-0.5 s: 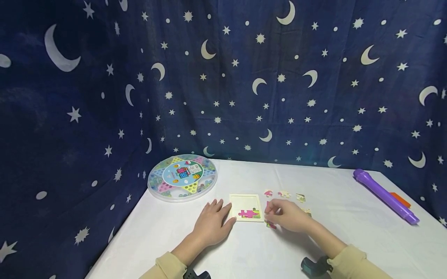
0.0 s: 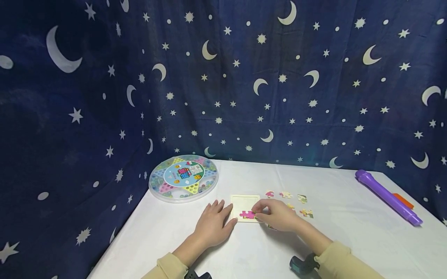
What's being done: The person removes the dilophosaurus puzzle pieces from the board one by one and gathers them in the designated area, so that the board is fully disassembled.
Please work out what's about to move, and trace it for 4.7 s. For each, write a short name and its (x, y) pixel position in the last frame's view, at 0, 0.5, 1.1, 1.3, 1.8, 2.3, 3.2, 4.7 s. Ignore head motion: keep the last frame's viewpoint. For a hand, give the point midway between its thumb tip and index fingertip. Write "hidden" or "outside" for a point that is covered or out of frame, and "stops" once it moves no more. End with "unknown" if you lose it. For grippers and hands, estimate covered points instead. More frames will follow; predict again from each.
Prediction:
pink jigsaw piece: (247, 215) (247, 215) (247, 214) (247, 214) (246, 218) (244, 218) (274, 223) hidden
right hand: (256, 216) (253, 216) (254, 215) (254, 216) (250, 217) (247, 220) (279, 221) (258, 215)

